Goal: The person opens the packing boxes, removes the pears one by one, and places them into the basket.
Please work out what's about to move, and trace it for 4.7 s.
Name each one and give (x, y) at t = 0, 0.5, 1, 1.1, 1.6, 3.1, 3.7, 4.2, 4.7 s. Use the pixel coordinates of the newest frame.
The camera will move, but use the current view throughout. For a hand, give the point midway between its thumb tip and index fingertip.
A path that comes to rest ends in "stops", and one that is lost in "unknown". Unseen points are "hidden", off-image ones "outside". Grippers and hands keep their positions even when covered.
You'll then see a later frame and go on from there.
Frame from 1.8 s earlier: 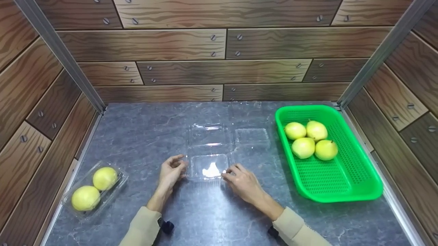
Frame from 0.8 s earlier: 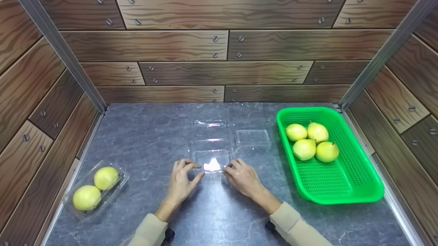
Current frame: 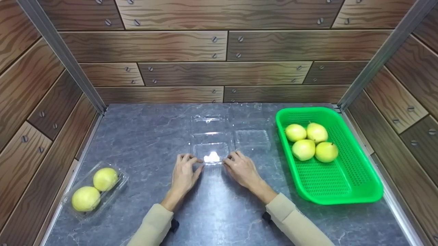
empty clear plastic clamshell box: (210, 140) (210, 134) (210, 129) stops
left hand: (210, 166) (209, 158) (209, 152) (209, 152) (208, 149) (157, 171) (130, 179) (126, 182) (126, 182)
right hand: (229, 165) (229, 158) (228, 152) (228, 151) (229, 149) (288, 169) (300, 179) stops

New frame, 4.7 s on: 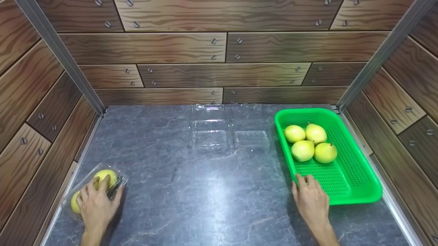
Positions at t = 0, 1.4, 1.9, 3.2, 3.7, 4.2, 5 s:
clear plastic clamshell box with two pears: (94, 191) (130, 182) (142, 179) (167, 178) (183, 178) (198, 179) (217, 183)
left hand: (126, 184) (158, 180) (170, 179) (194, 181) (209, 184) (224, 187) (242, 193)

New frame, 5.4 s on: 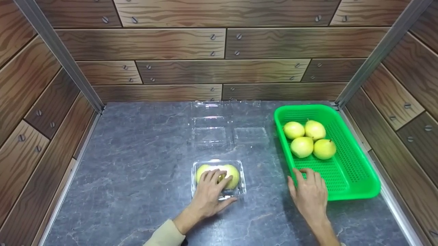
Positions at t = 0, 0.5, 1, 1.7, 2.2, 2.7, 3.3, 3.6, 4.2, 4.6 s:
left hand: (240, 189) (221, 186) (211, 189) (215, 191) (219, 191) (220, 191) (216, 186) (215, 184) (205, 178) (200, 184)
right hand: (293, 175) (258, 183) (242, 188) (245, 189) (249, 190) (250, 190) (248, 194) (247, 196) (256, 189) (256, 185)

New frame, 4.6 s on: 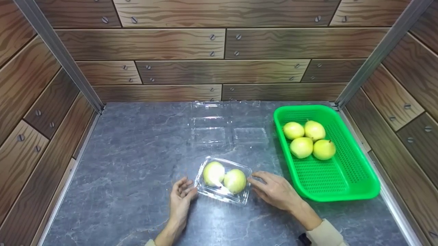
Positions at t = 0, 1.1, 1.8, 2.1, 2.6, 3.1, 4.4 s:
left hand: (199, 184) (215, 195) (217, 195) (218, 196) (217, 195) stops
right hand: (256, 185) (251, 187) (249, 189) (249, 192) (248, 192) (249, 191) (240, 195)

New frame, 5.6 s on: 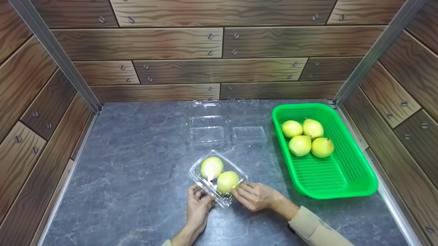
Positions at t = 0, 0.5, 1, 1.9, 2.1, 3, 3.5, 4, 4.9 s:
left hand: (216, 191) (216, 191) (216, 190) (217, 190) (217, 190) (217, 192) (217, 191) (199, 182) (199, 171)

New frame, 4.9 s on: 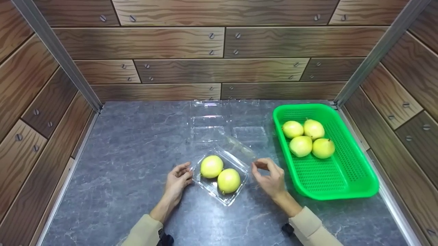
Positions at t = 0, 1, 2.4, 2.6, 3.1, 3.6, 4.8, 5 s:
left hand: (199, 170) (202, 184) (207, 184) stops
right hand: (260, 166) (256, 149) (248, 140) (247, 140) (248, 141) (250, 148) (236, 179) (235, 182)

